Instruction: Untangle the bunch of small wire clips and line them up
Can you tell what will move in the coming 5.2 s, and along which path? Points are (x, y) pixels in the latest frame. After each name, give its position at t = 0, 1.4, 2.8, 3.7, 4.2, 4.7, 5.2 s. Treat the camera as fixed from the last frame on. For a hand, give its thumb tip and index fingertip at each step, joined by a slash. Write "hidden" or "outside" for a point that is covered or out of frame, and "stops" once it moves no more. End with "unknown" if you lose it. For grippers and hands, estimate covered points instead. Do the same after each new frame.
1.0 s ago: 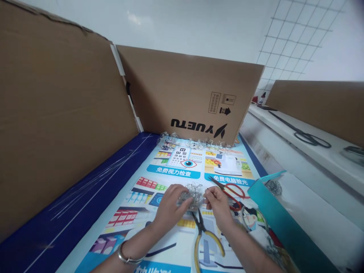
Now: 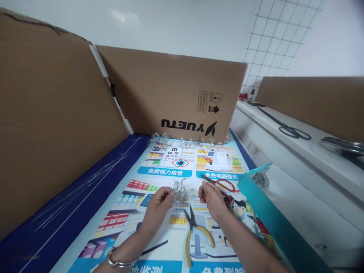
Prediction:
tangled bunch of small silver wire clips: (181, 194) (176, 197) (172, 197) (173, 203) stops
left hand: (173, 193)/(174, 194) (171, 196)/(172, 197) (163, 203)/(163, 206) (164, 205)/(164, 211) stops
right hand: (205, 182)/(203, 191) (216, 196)/(216, 196) (221, 192)/(224, 195) (189, 204)/(192, 211) (176, 213)/(182, 209) (185, 206)/(185, 207) (184, 201)/(184, 202)

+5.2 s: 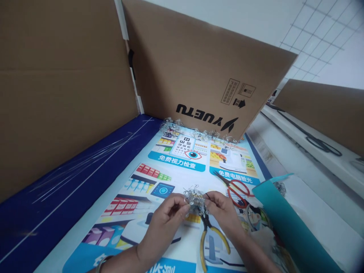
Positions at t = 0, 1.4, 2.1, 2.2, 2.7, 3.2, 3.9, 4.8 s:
left hand: (187, 205)/(186, 209) (188, 209)/(188, 213) (185, 204)/(184, 207) (185, 204)/(183, 205) (182, 201)/(182, 199) (185, 201)/(184, 191) (190, 204)/(193, 206) (196, 204)/(195, 207)
right hand: (205, 200)/(203, 201) (208, 205)/(206, 196) (207, 205)/(205, 204) (207, 206)/(205, 205) (205, 211)/(203, 212) (206, 207)/(204, 208) (204, 204)/(200, 205) (203, 214)/(198, 216)

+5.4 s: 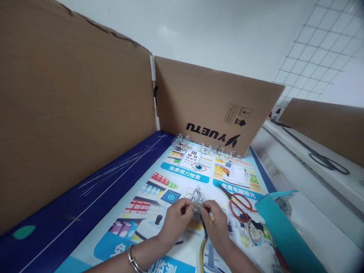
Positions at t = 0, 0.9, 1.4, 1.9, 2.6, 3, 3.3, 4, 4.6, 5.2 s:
tangled bunch of small silver wire clips: (197, 200) (197, 202) (197, 205) (197, 205) (195, 204) (194, 202) (194, 203) (196, 204) (188, 196) (190, 196)
left hand: (191, 207)/(193, 210) (192, 212)/(193, 214) (192, 212)/(193, 215) (194, 208)/(192, 214) (193, 208)/(193, 213) (192, 208)/(191, 212) (191, 208)/(191, 213) (193, 211)/(193, 215) (186, 200)/(186, 203) (187, 201)/(188, 203)
right hand: (204, 209)/(202, 210) (202, 217)/(200, 213) (202, 219)/(200, 212) (201, 221)/(201, 215) (201, 217)/(201, 211) (201, 214)/(199, 212) (205, 210)/(203, 213) (203, 214)/(202, 214) (190, 229)/(186, 225) (188, 227)/(186, 226)

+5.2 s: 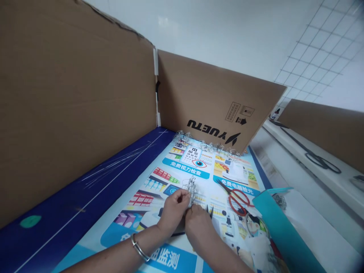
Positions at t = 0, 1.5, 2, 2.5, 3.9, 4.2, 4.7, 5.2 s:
tangled bunch of small silver wire clips: (192, 190) (200, 197) (201, 196) (202, 196) (202, 196) (203, 194) stops
left hand: (190, 195)/(190, 197) (195, 205)/(199, 208) (195, 206)/(199, 205) (196, 208)/(200, 204) (200, 205)/(199, 206) (197, 202)/(200, 203) (195, 204)/(203, 202) (201, 205)/(204, 202)
right hand: (190, 219)/(188, 218) (206, 209)/(201, 210) (206, 207)/(200, 206) (206, 207)/(201, 209) (206, 205)/(201, 205) (207, 204)/(202, 205) (209, 208)/(204, 203) (207, 209)/(202, 205)

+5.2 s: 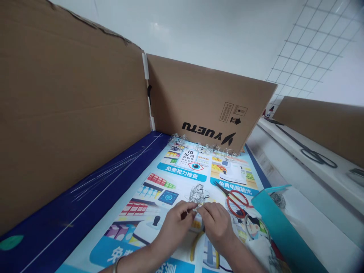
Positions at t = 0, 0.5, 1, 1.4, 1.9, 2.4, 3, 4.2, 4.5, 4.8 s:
tangled bunch of small silver wire clips: (198, 197) (196, 200) (196, 213) (195, 217) (194, 216) (194, 216) (195, 217) (197, 222) stops
left hand: (196, 210)/(200, 206) (194, 213)/(198, 210) (188, 222)/(200, 225) (187, 216)/(197, 215) (191, 214)/(194, 215) (190, 215)/(195, 216) (191, 217)/(197, 217) (190, 224)/(198, 219) (190, 223)/(196, 218) (191, 222)/(198, 223)
right hand: (203, 214)/(198, 210) (204, 214)/(198, 212) (206, 216)/(198, 217) (205, 216)/(197, 219) (201, 216)/(195, 219) (200, 217)/(195, 220) (199, 217)/(194, 210) (202, 219)/(195, 219) (202, 220)/(196, 220) (203, 223)/(197, 224)

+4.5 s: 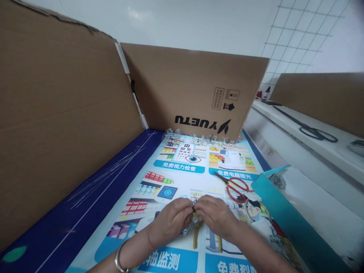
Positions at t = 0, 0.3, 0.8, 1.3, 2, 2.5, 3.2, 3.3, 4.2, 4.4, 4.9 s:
right hand: (199, 210)/(193, 211) (200, 214)/(194, 215) (201, 212)/(196, 216) (202, 211)/(198, 215) (200, 211)/(196, 214) (202, 207)/(198, 206) (202, 209)/(196, 209) (201, 209)/(196, 208) (200, 208)/(193, 205) (199, 208)/(193, 204) (199, 207)/(194, 210)

